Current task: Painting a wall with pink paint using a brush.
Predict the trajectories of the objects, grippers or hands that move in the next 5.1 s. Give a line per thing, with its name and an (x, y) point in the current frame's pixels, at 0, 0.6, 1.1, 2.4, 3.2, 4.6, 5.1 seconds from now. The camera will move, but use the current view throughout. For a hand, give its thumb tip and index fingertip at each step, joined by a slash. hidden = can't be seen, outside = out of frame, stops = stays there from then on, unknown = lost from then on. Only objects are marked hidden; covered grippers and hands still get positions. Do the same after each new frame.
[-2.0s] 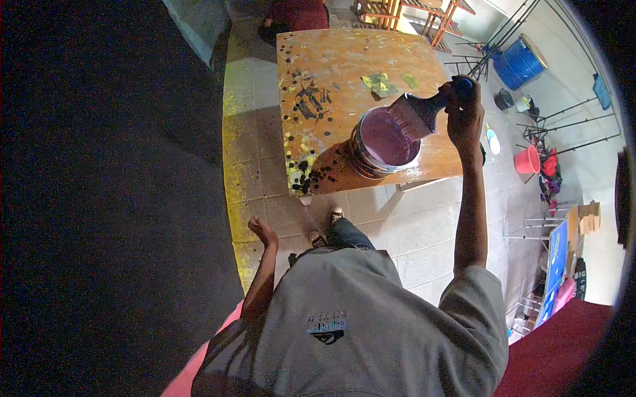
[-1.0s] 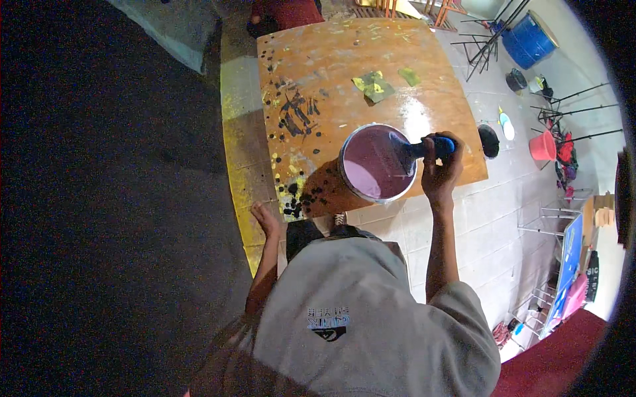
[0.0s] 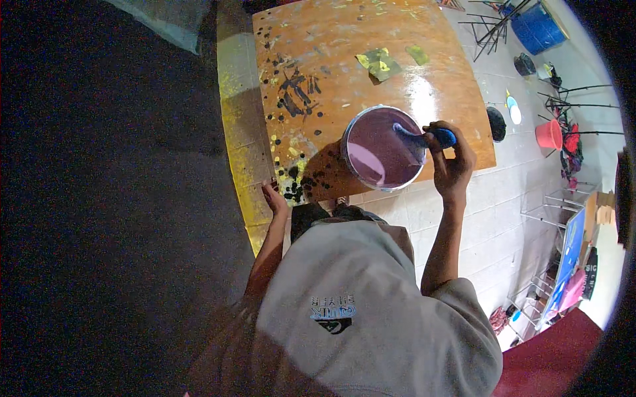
wide paintbrush with blue handle: (419, 140) (412, 142) (412, 144) (410, 146) (408, 149) stops
left hand: (264, 182)/(266, 180) (288, 195)/(282, 183) (281, 183)/(279, 180) (294, 191)/(270, 179) (292, 177)/(257, 158) (291, 188)/(266, 176) (296, 186)/(255, 171)
right hand: (430, 141)/(435, 126) (422, 140)/(427, 127) (422, 139)/(427, 129) (421, 143)/(425, 130) (420, 147)/(424, 132) (420, 149)/(424, 134) (417, 150)/(419, 135)

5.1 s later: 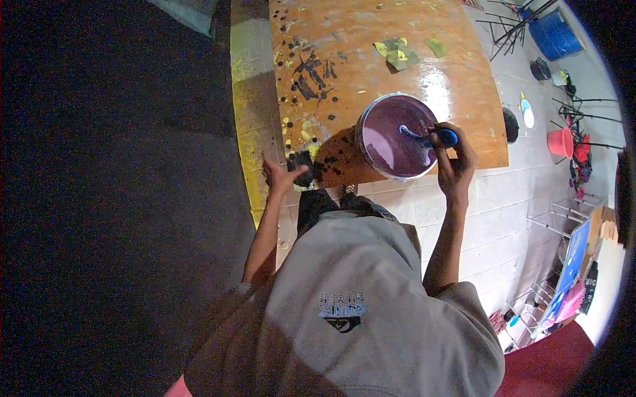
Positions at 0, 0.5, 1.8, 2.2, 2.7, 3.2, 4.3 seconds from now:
left hand: (307, 170)/(266, 151) (299, 164)/(258, 145) (309, 177)/(274, 151) (324, 173)/(289, 138) (278, 141)/(269, 135) (245, 141)/(292, 120) (282, 101)/(265, 109)
right hand: (437, 141)/(440, 126) (436, 136)/(441, 124) (446, 144)/(451, 136) (440, 141)/(446, 132) (451, 140)/(456, 132) (452, 142)/(458, 135) (452, 148)/(458, 141)

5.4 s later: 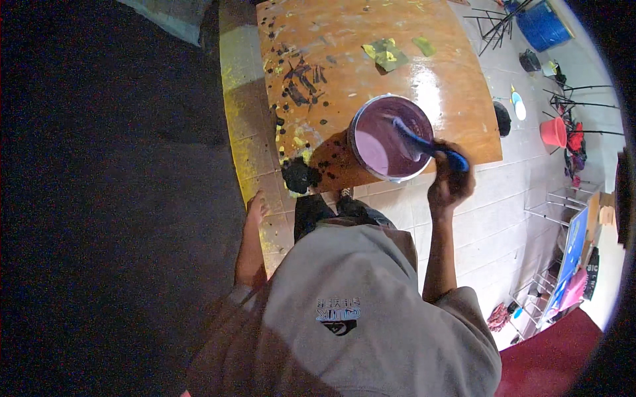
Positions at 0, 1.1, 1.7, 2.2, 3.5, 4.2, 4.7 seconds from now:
wide paintbrush with blue handle: (418, 143) (429, 134) (437, 140) (421, 145) (468, 176) (247, 21) outside
left hand: (261, 190)/(264, 196) (274, 221)/(273, 221) (277, 213)/(276, 214) (277, 218)/(276, 218) (230, 200)/(232, 200) (230, 207)/(232, 208) (213, 171)/(215, 172)
right hand: (438, 152)/(447, 144) (468, 136)/(469, 130) (484, 149)/(478, 145) (458, 149)/(461, 141) (462, 212)/(456, 201) (275, 39)/(267, 37) outside

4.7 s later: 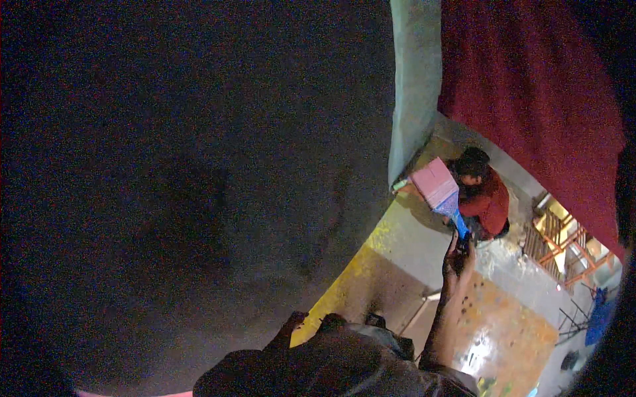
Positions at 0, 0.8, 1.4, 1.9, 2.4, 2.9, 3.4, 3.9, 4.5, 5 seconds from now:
wide paintbrush with blue handle: (448, 203) (412, 125) (418, 181) (401, 207) (395, 173) (409, 158) (408, 146) (397, 131) (386, 134) (384, 140)
left hand: (303, 318)/(303, 318) (329, 280)/(332, 281) (330, 280)/(328, 283) (351, 258)/(350, 259) (363, 236)/(362, 238) (385, 221)/(381, 220) (390, 201)/(390, 199) (379, 199)/(381, 201) (392, 191)/(388, 193) (384, 204)/(383, 202)
right hand: (462, 237)/(461, 229) (442, 148)/(437, 143) (440, 192)/(437, 191) (423, 215)/(419, 215) (408, 178)/(406, 176) (425, 163)/(427, 160) (431, 149)/(429, 144) (413, 145)/(416, 141) (402, 153)/(403, 151) (396, 155)/(400, 157)

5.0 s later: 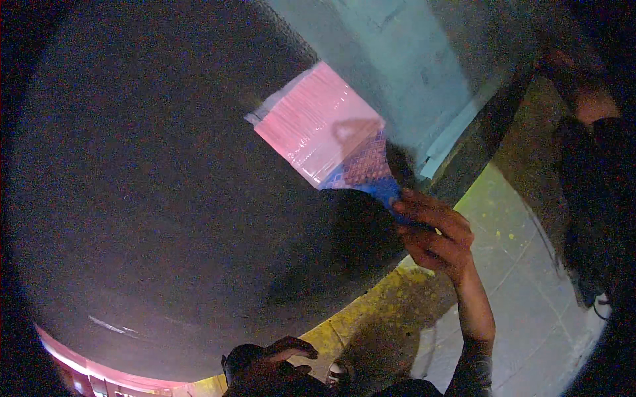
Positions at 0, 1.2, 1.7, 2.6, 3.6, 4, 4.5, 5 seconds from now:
wide paintbrush with blue handle: (358, 164) (392, 213) (399, 217) (376, 161) (393, 216) (405, 248) (420, 250) (410, 188)
left hand: (305, 370)/(314, 358) (303, 379)/(306, 365) (295, 385)/(297, 373) (291, 387)/(293, 377) (299, 392)/(294, 380) (290, 394)/(287, 382) (284, 396)/(282, 384) (286, 396)/(284, 386)
right hand: (405, 225)/(414, 236) (423, 259)/(421, 261) (427, 257)/(429, 244) (424, 203)/(421, 202) (420, 246)/(422, 247) (429, 272)/(430, 276) (441, 271)/(440, 273) (452, 218)/(452, 217)

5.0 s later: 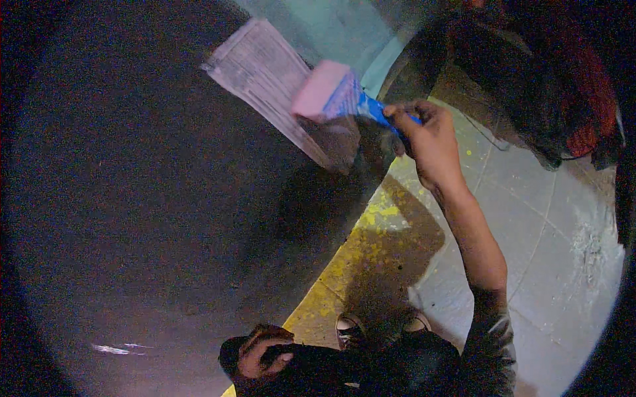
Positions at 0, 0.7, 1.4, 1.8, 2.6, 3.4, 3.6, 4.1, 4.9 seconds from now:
wide paintbrush with blue handle: (347, 97) (357, 154) (361, 152) (368, 121) (372, 179) (364, 144) (347, 116) (350, 100) (427, 204)
left hand: (294, 353)/(288, 342) (291, 355)/(285, 343) (288, 366)/(283, 356) (292, 363)/(286, 350) (290, 369)/(285, 353) (284, 369)/(279, 355) (292, 370)/(287, 356) (297, 372)/(295, 357) (398, 276)/(395, 269)
right hand: (392, 112)/(394, 116) (391, 175)/(390, 175) (392, 159)/(393, 164) (412, 131)/(416, 136) (402, 194)/(398, 195) (395, 157)/(395, 160) (390, 128)/(392, 131) (399, 128)/(398, 132) (450, 230)/(449, 234)

